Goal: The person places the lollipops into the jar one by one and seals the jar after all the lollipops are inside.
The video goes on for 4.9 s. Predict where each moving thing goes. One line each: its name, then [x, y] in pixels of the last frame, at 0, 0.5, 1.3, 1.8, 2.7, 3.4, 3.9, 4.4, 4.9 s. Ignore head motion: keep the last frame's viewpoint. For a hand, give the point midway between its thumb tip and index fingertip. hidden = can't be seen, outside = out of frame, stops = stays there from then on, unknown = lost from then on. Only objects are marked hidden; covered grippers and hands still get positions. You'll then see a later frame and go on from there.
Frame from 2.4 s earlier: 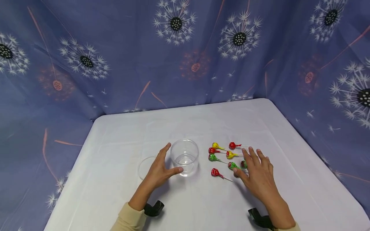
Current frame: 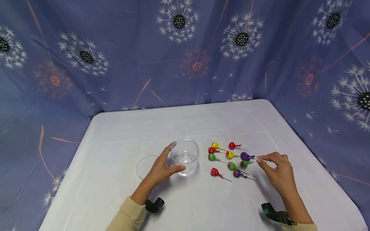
purple lollipop: [247, 157] [206, 142] [184, 154] [182, 156] [184, 163] stops
purple lollipop: [239, 174] [239, 174] [239, 174] [239, 174] [239, 174] [239, 174] [239, 173] [239, 173] [232, 159]
right hand: [262, 160] [218, 140] [186, 149] [185, 151] [216, 138] [252, 174] [251, 178] [251, 177] [241, 157]

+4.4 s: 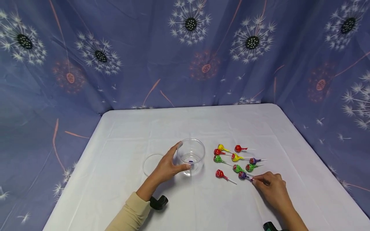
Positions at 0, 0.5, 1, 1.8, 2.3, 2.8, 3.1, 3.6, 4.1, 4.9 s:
purple lollipop: [245, 176] [237, 162] [202, 144] [189, 155] [190, 156] stops
green lollipop: [238, 169] [238, 169] [238, 169] [238, 169] [238, 169] [238, 169] [238, 169] [238, 169] [239, 168] [238, 160]
right hand: [258, 181] [248, 159] [212, 140] [193, 151] [192, 151] [207, 146] [231, 152] [249, 170] [251, 173] [250, 162]

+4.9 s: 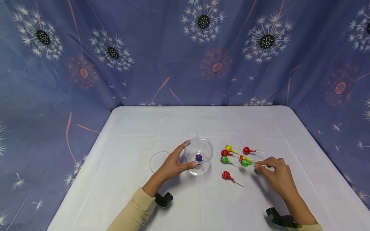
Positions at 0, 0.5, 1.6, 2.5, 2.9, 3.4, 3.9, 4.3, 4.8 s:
green lollipop: [247, 163] [221, 143] [198, 155] [194, 157] stops
green lollipop: [260, 170] [260, 170] [260, 170] [260, 170] [260, 170] [261, 169] [262, 172] [262, 170] [249, 155]
right hand: [259, 165] [233, 142] [201, 151] [236, 147] [265, 158] [273, 169] [272, 171] [273, 174] [260, 155]

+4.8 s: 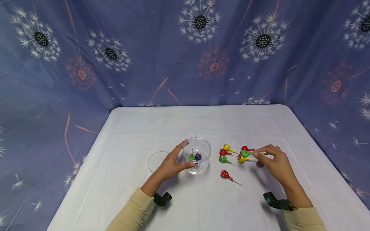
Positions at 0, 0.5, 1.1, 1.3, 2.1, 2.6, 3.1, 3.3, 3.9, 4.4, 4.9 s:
green lollipop: [246, 153] [217, 141] [198, 150] [196, 152] [195, 156] stops
purple lollipop: [260, 164] [260, 164] [260, 164] [260, 164] [260, 164] [260, 164] [260, 164] [260, 164] [262, 164] [261, 164] [254, 157]
right hand: [257, 154] [227, 137] [202, 146] [200, 148] [198, 148] [216, 146] [259, 154] [268, 159] [273, 163] [273, 164] [266, 159]

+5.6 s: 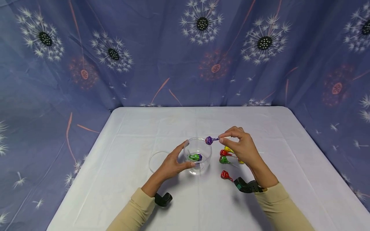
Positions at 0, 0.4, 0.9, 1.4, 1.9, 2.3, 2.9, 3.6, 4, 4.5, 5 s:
purple lollipop: [210, 140] [199, 146] [198, 152] [200, 157] [205, 157] stops
yellow lollipop: [244, 159] [244, 159] [244, 159] [244, 159] [244, 159] [244, 159] [244, 159] [244, 160] [244, 159] [244, 155] [229, 142]
right hand: [223, 139] [206, 143] [200, 148] [200, 152] [205, 145] [224, 141] [254, 153] [259, 162] [259, 163] [259, 157] [244, 142]

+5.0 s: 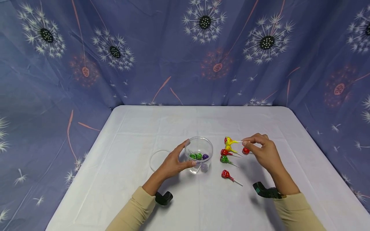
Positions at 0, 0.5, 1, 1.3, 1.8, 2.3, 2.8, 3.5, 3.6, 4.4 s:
yellow lollipop: [230, 141] [204, 144] [200, 153] [199, 156] [202, 159] stops
red lollipop: [246, 151] [246, 151] [246, 151] [246, 151] [246, 151] [246, 151] [246, 151] [247, 150] [248, 150] [234, 138]
right hand: [246, 142] [216, 140] [204, 147] [202, 149] [211, 144] [249, 140] [261, 148] [262, 153] [262, 152] [248, 138]

